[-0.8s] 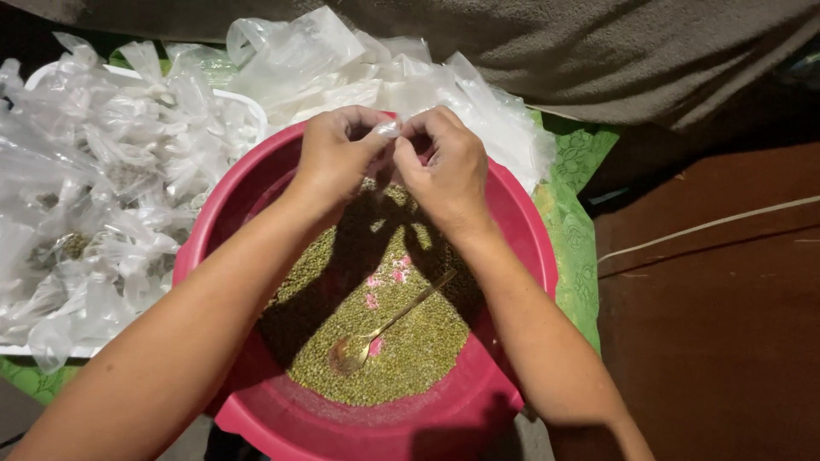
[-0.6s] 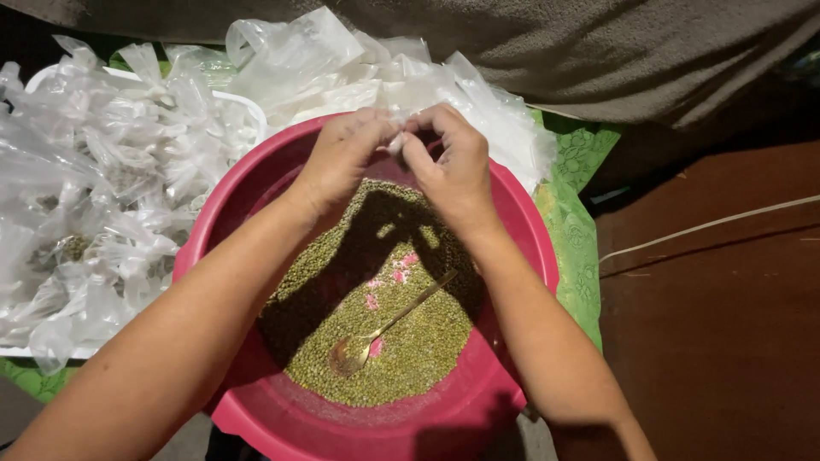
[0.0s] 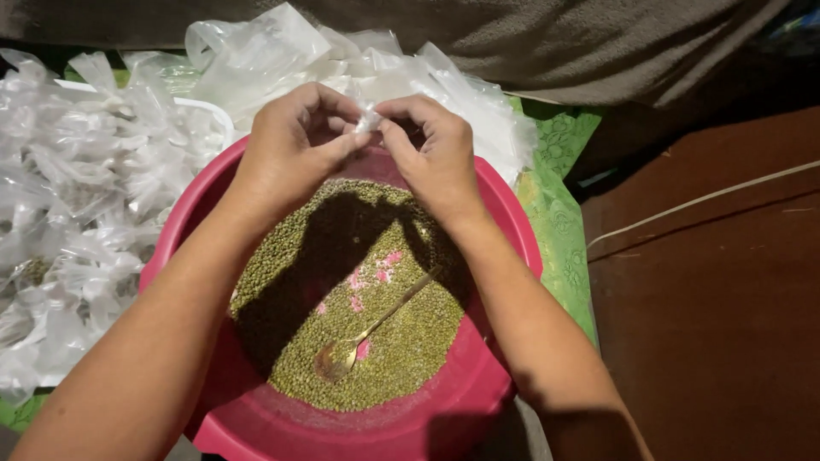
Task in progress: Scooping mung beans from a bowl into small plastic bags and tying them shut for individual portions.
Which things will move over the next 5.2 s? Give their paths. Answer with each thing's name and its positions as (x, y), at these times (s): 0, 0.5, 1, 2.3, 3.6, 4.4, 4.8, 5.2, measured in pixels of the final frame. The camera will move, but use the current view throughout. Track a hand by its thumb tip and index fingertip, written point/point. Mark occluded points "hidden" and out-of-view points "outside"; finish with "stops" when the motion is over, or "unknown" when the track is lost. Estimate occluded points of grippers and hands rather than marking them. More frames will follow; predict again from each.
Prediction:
knotted clear plastic bag of mung beans: (366, 124) (193, 148) (10, 173) stops
long narrow clear plastic bag: hidden hidden (443, 87) (319, 229) (321, 245) (349, 225) (321, 241) (327, 244)
gold metal spoon: (369, 330) (369, 330) (369, 330) (368, 328) (442, 165) (381, 324) (401, 251) (394, 141)
left hand: (369, 137)/(362, 123) (120, 125)/(84, 119) (149, 121)/(78, 61) (376, 174)/(361, 163) (395, 206)/(379, 182) (382, 171)/(372, 142) (381, 190)/(375, 156) (381, 190)/(370, 163)
right hand: (382, 122)/(373, 114) (496, 79)/(487, 62) (423, 67)/(423, 59) (404, 315)/(391, 303) (504, 165)/(494, 151) (413, 318)/(415, 313) (450, 252)/(441, 249) (474, 125)/(475, 129)

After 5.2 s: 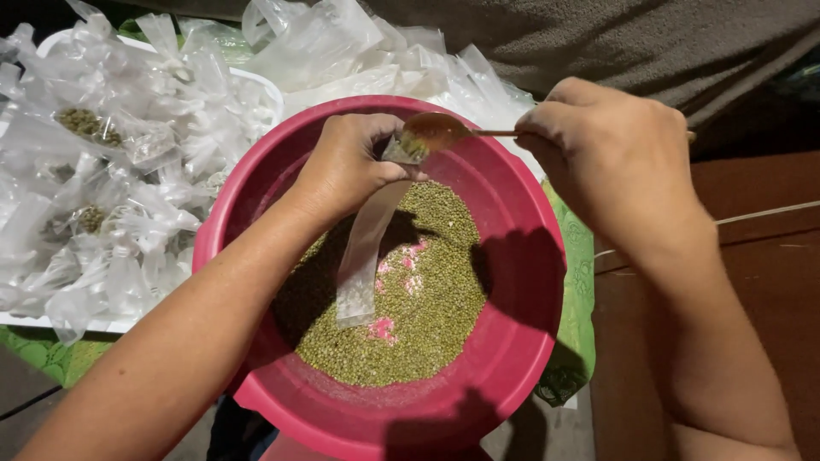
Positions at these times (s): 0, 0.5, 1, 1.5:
long narrow clear plastic bag: (369, 227) (369, 220) (409, 107) (444, 95)
gold metal spoon: (484, 133) (385, 245) stops
left hand: (426, 181)/(420, 154) (416, 170)/(420, 100) (431, 163)/(418, 89) (416, 147)/(423, 159)
right hand: (531, 129)/(532, 132) (457, 200)/(449, 168) (441, 102)/(449, 100) (456, 89)/(459, 81)

